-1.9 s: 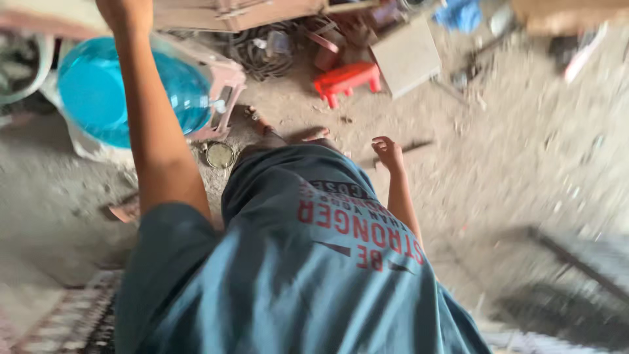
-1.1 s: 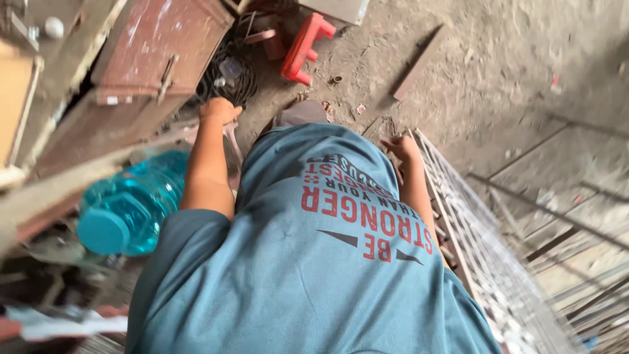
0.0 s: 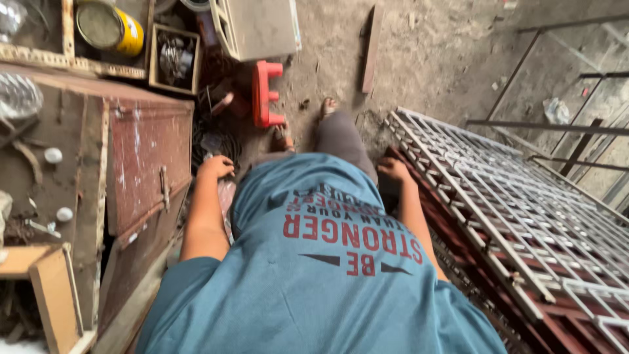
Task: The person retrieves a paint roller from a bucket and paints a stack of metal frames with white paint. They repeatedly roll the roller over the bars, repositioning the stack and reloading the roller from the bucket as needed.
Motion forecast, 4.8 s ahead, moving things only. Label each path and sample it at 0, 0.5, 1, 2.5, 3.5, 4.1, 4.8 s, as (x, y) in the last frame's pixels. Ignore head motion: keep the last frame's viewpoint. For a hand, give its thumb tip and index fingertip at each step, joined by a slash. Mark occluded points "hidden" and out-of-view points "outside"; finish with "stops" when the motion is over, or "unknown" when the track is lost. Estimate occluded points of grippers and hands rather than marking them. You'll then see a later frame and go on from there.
left hand: (238, 167)/(237, 162) (286, 76)/(285, 73) (324, 13)/(318, 7) outside outside outside outside
right hand: (371, 165)/(373, 156) (420, 120)/(420, 120) (455, 60)/(452, 64) outside outside outside outside

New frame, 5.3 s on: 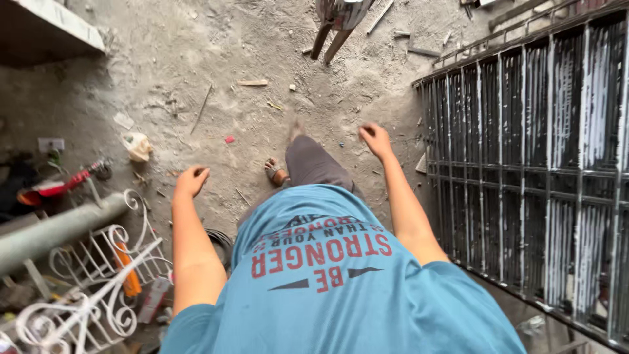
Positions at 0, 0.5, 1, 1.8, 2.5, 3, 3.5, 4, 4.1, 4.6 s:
small paint roller with dark handle: (323, 34) (323, 34) (327, 40) (310, 18) outside (402, 60) (468, 139) (512, 202) (528, 202) (595, 145)
left hand: (212, 166)/(206, 164) (198, 150)/(195, 161) (166, 104)/(167, 112) (137, 61)/(140, 70) (137, 49)/(140, 57) (216, 56)/(213, 61) (355, 75)/(356, 75) (504, 63)/(509, 67) (548, 43)/(553, 45) outside
right hand: (356, 127)/(358, 125) (310, 56)/(327, 50) (305, 37)/(307, 42) (298, 26)/(305, 13) outside (380, 69)/(403, 62) (463, 146)/(476, 153) (501, 196)/(505, 203) (518, 199)/(519, 202) (600, 148)/(609, 153)

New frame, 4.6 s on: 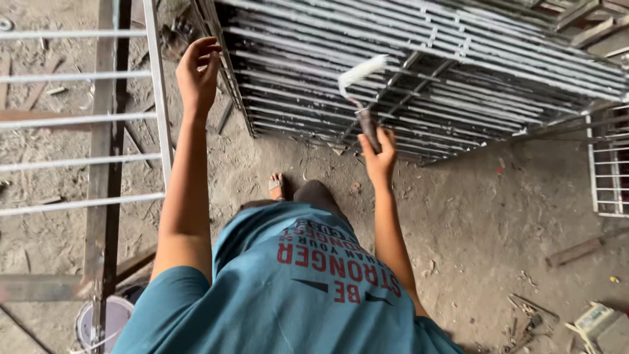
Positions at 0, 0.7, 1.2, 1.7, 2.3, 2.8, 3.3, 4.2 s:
small paint roller with dark handle: (361, 102) (315, 52) (273, 25) (266, 23) (230, 17) (313, 46) (283, 32) (303, 37)
left hand: (215, 55)/(212, 42) (199, 24)/outside outside outside outside outside outside outside
right hand: (362, 137)/(372, 125) (331, 78)/(338, 57) (289, 55)/(296, 36) (279, 55)/(286, 35) (251, 49)/(257, 29) (316, 76)/(325, 59) (294, 66)/(303, 46) (314, 73)/(324, 53)

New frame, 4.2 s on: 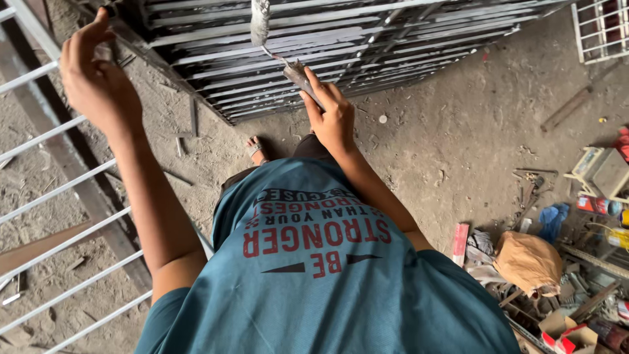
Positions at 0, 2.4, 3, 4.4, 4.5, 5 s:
small paint roller with dark handle: (281, 59) (481, 35) (510, 35) (568, 17) (578, 15) (588, 16)
left hand: (89, 55)/(104, 24) outside (391, 3)/outside outside outside outside
right hand: (307, 93)/(312, 70) (474, 65)/(491, 53) (502, 58)/(520, 46) (555, 45)/(578, 33) (565, 42)/(584, 32) (574, 42)/(595, 32)

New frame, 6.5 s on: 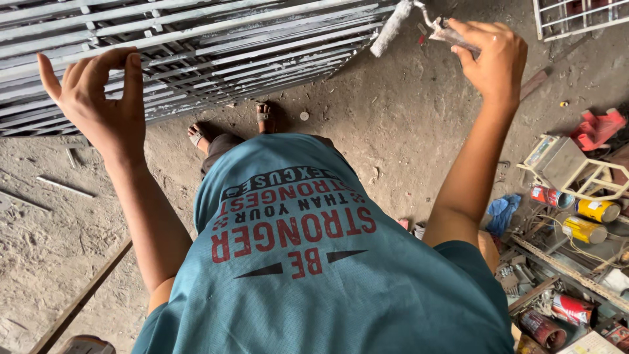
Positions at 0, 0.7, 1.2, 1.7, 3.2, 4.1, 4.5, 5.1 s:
small paint roller with dark handle: (425, 24) (422, 24) (405, 24) (393, 22) (370, 36) (413, 54) (421, 51) (387, 60)
left hand: (127, 62)/(135, 64) (125, 70)/(134, 66) (127, 73)/(135, 70) (128, 82)/(135, 76) (96, 87)/(100, 78) (115, 69)/(122, 64) (132, 65)/(137, 61) (142, 78)/(146, 74)
right hand: (456, 50)/(453, 25) (446, 54)/(450, 26) (433, 43)/(437, 24) (422, 37)/(423, 16) (372, 66)/(386, 46) (408, 89)/(425, 75) (402, 88)/(414, 75) (357, 79)/(371, 68)

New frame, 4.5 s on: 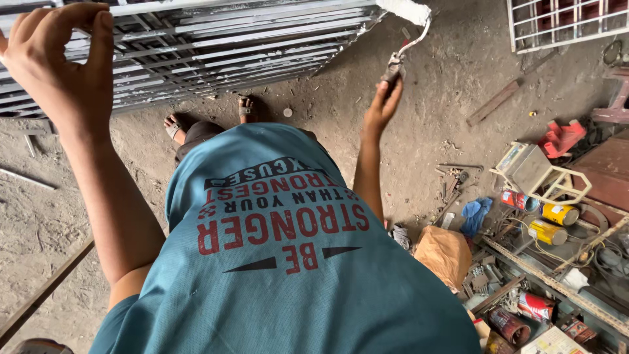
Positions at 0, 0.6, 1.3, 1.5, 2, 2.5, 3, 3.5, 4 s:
small paint roller with dark handle: (405, 45) (371, 54) (384, 48) (380, 47) (355, 50) (329, 52) (244, 72) (174, 99) (171, 85)
left hand: (94, 29)/(100, 25) (106, 46)/(111, 42) (123, 30)/(128, 27) (125, 39)/(129, 36) (105, 62)/(110, 58) (58, 77)/(65, 75) (11, 111)/(19, 109) outside outside
right hand: (386, 82)/(397, 70) (341, 71)/(355, 62) (361, 65)/(365, 57) (354, 61)/(358, 56) (326, 61)/(336, 56) (299, 64)/(310, 58) (215, 84)/(222, 83) (157, 104)/(164, 102) (141, 94)/(149, 94)

